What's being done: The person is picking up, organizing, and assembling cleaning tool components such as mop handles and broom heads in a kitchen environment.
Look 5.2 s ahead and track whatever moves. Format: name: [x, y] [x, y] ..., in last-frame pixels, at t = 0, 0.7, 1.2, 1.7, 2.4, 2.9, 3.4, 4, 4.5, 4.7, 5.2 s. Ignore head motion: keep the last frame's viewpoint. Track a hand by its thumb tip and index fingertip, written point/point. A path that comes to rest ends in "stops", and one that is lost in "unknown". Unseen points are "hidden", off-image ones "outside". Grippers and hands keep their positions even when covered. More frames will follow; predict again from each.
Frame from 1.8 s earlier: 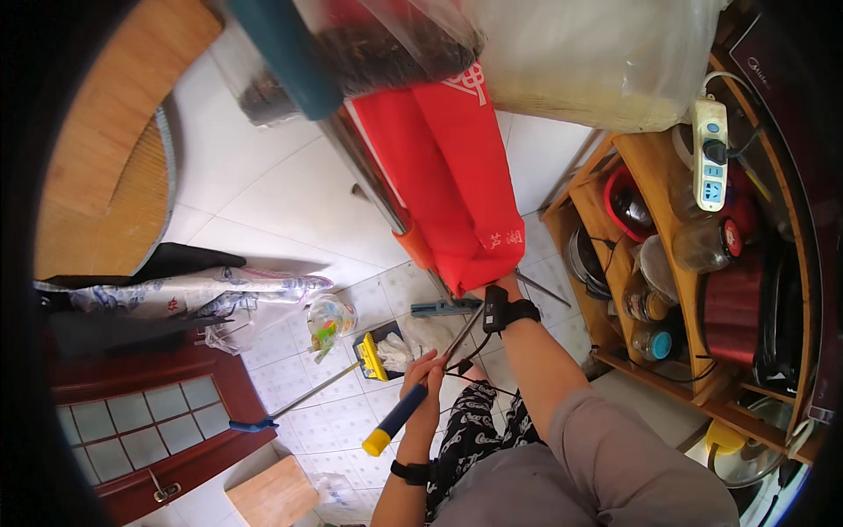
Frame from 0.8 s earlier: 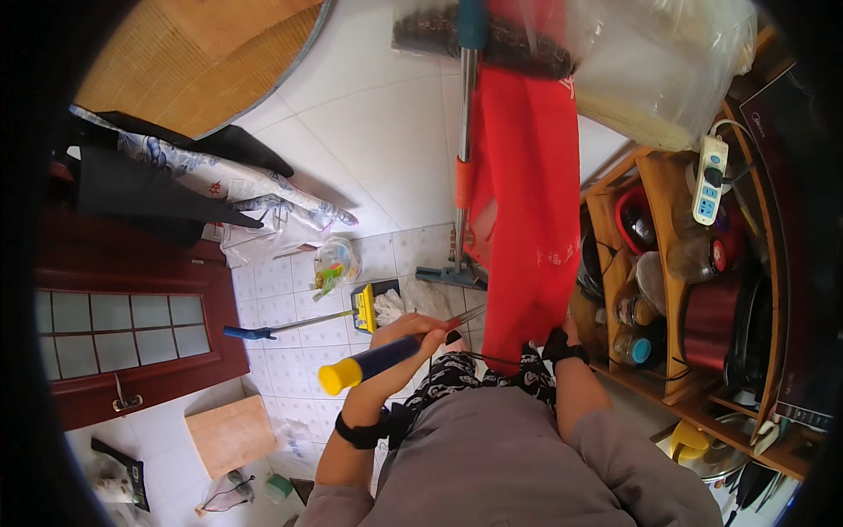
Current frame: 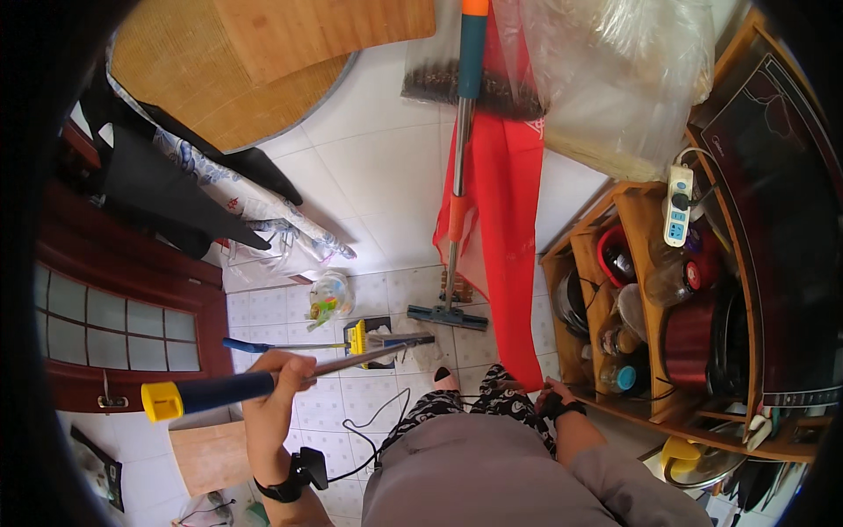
broom with blue and yellow grip: [329, 368] [349, 253] [379, 234] [397, 219] [412, 271] stops
long silver metal pole: hidden hidden [590, 369] [585, 350] [572, 338] [490, 404] [554, 453] outside outside outside [147, 425]
red fabric bag: [498, 224] [484, 198] stops
left hand: [297, 357]/[305, 363] [341, 223]/[340, 236] [379, 191]/[374, 205] [395, 197]/[374, 179] [451, 291]/[455, 265] [532, 477]/[519, 386] [583, 479]/[572, 465] outside outside outside [136, 482]/[140, 482]
right hand: [545, 374]/[546, 383] [576, 374]/[574, 387] [592, 351]/[587, 360] [583, 334]/[577, 344] [555, 310]/[546, 323] [477, 366]/[467, 377] [497, 438]/[485, 432] [346, 513]/[344, 518] outside outside [157, 379]/[159, 383]

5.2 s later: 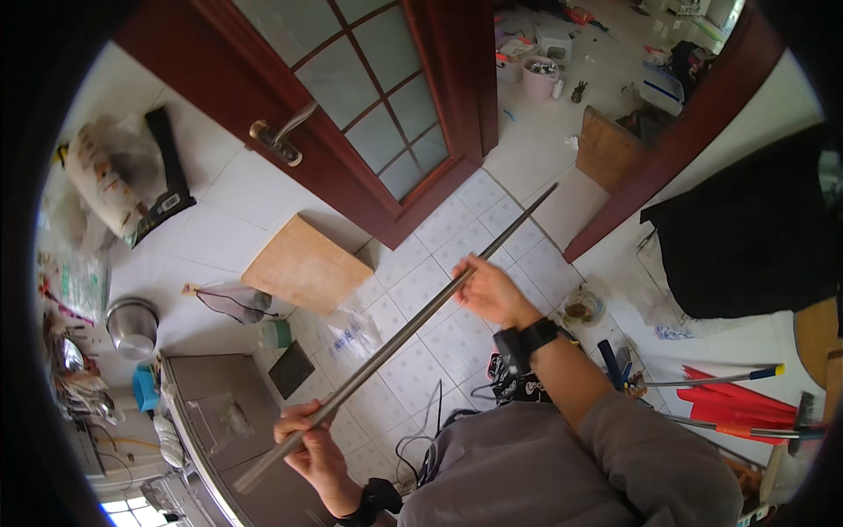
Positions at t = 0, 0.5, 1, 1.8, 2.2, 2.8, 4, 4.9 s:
long silver metal pole: [421, 318] [356, 275] [302, 242] [445, 89] [539, 54] [555, 3] outside outside
left hand: [287, 432]/[285, 415] [235, 308]/[242, 295] [282, 235]/[287, 231] [434, 138]/[440, 119] [507, 100]/[508, 97] [559, 13]/[561, 11] outside outside
right hand: [486, 233]/[484, 242] [472, 237]/[470, 240] [347, 264]/[348, 276] [444, 49]/[441, 47] [582, 6]/[576, 7] [590, 9]/[602, 13] outside outside

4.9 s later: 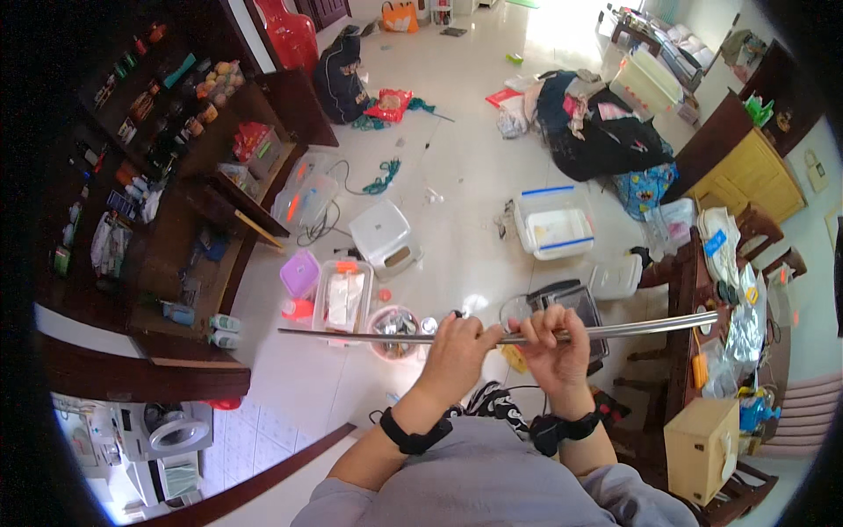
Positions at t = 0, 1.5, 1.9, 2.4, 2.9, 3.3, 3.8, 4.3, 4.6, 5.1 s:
long silver metal pole: [507, 339] [555, 69] [522, 37] outside outside outside outside outside outside outside
left hand: [489, 342]/[494, 329] [387, 51]/[381, 57] [448, 30]/[445, 17] [481, 3]/[478, 3] outside outside outside outside outside outside
right hand: [576, 308]/[558, 317] [659, 48]/[652, 51] [608, 12]/[599, 14] outside outside outside outside outside outside outside

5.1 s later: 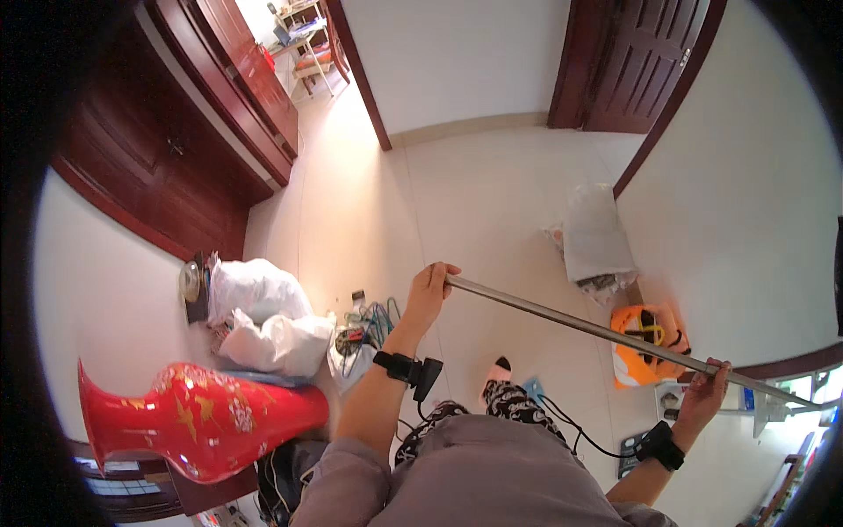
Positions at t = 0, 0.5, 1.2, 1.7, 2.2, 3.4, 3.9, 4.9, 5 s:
long silver metal pole: [639, 345] [609, 149] [542, 32] [599, 28] [599, 24] [676, 24] [720, 56] [773, 108] [779, 113]
left hand: [442, 256]/[457, 270] [398, 136]/[382, 125] [478, 40]/[471, 43] [462, 46]/[457, 45] [578, 3]/[583, 2] [671, 29]/[675, 32] [697, 59]/[697, 60] [721, 102]/[720, 103] [724, 105]/[723, 105]
right hand: [725, 367]/[722, 355] [694, 166]/[690, 162] [595, 33]/[597, 34] [612, 25]/[613, 26] [586, 30]/[587, 32] [674, 20]/[671, 23] [715, 40]/[714, 42] [785, 102]/[787, 106] [787, 107]/[789, 111]

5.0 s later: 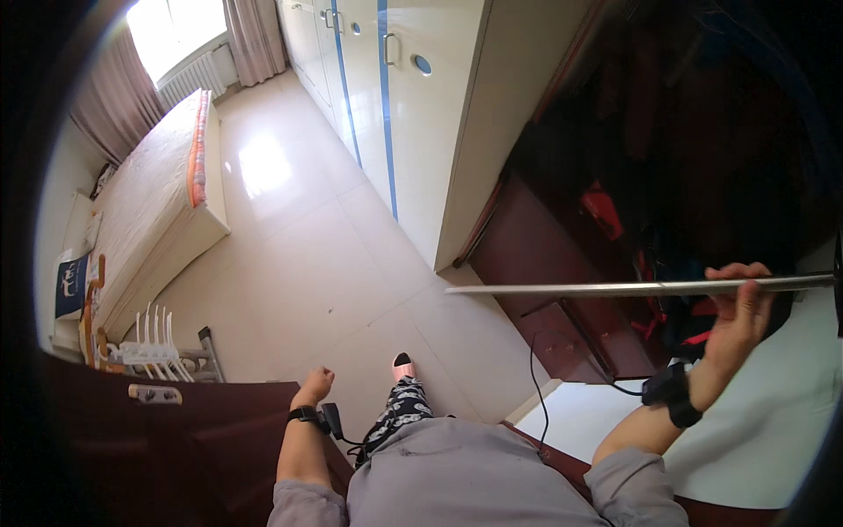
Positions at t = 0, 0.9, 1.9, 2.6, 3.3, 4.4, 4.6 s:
long silver metal pole: [659, 287] [605, 53] [604, 31] [588, 54] [579, 79] [553, 114] [551, 113]
left hand: [330, 370]/[329, 372] [416, 195]/[415, 192] [446, 180]/[442, 181] [448, 190]/[443, 192] [446, 196]/[441, 198] unknown
right hand: [750, 278]/[745, 261] [633, 33]/[633, 32] [589, 32]/[591, 34] [566, 70]/[571, 66] [559, 86]/[567, 85] [545, 111]/[554, 110] [543, 109]/[552, 107]

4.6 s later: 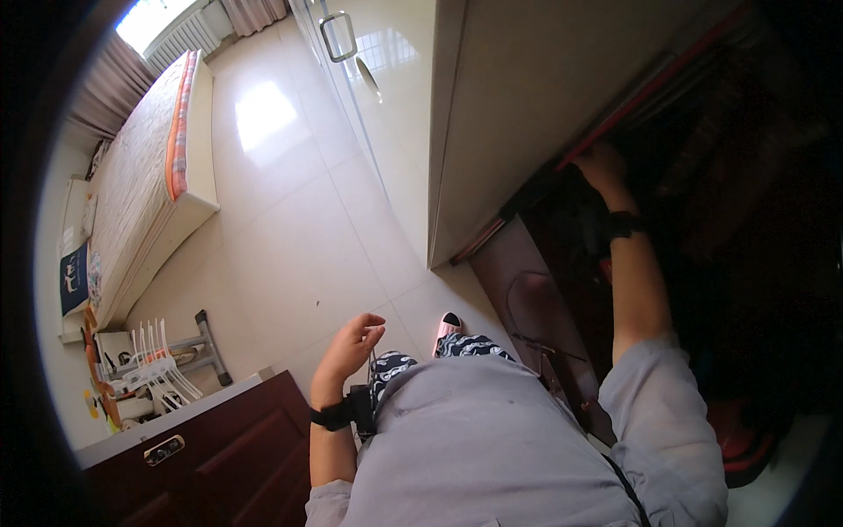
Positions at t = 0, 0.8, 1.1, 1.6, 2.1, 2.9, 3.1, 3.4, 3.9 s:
long silver metal pole: [580, 155] [572, 156] [569, 152] [562, 153] [555, 160] [572, 158] [576, 154] [573, 152] [567, 151]
long red pole: [589, 137] [589, 137] [589, 137] [616, 172] [487, 117] [500, 128] [505, 127] [511, 129] [527, 125]
left hand: [382, 326]/[381, 321] [355, 297]/[356, 291] [384, 276]/[390, 258] [585, 217]/[586, 156] [496, 154]/[506, 139] [498, 160]/[503, 148] [501, 157]/[508, 144] [501, 161]/[510, 148] [528, 148]/[534, 138]
right hand: [567, 150]/[583, 142] [565, 150]/[578, 139] [561, 150]/[570, 142] [551, 171]/[560, 166] [552, 149]/[557, 144] [562, 156]/[569, 149] [565, 150]/[573, 143] [565, 147]/[575, 135] [562, 146]/[567, 135]

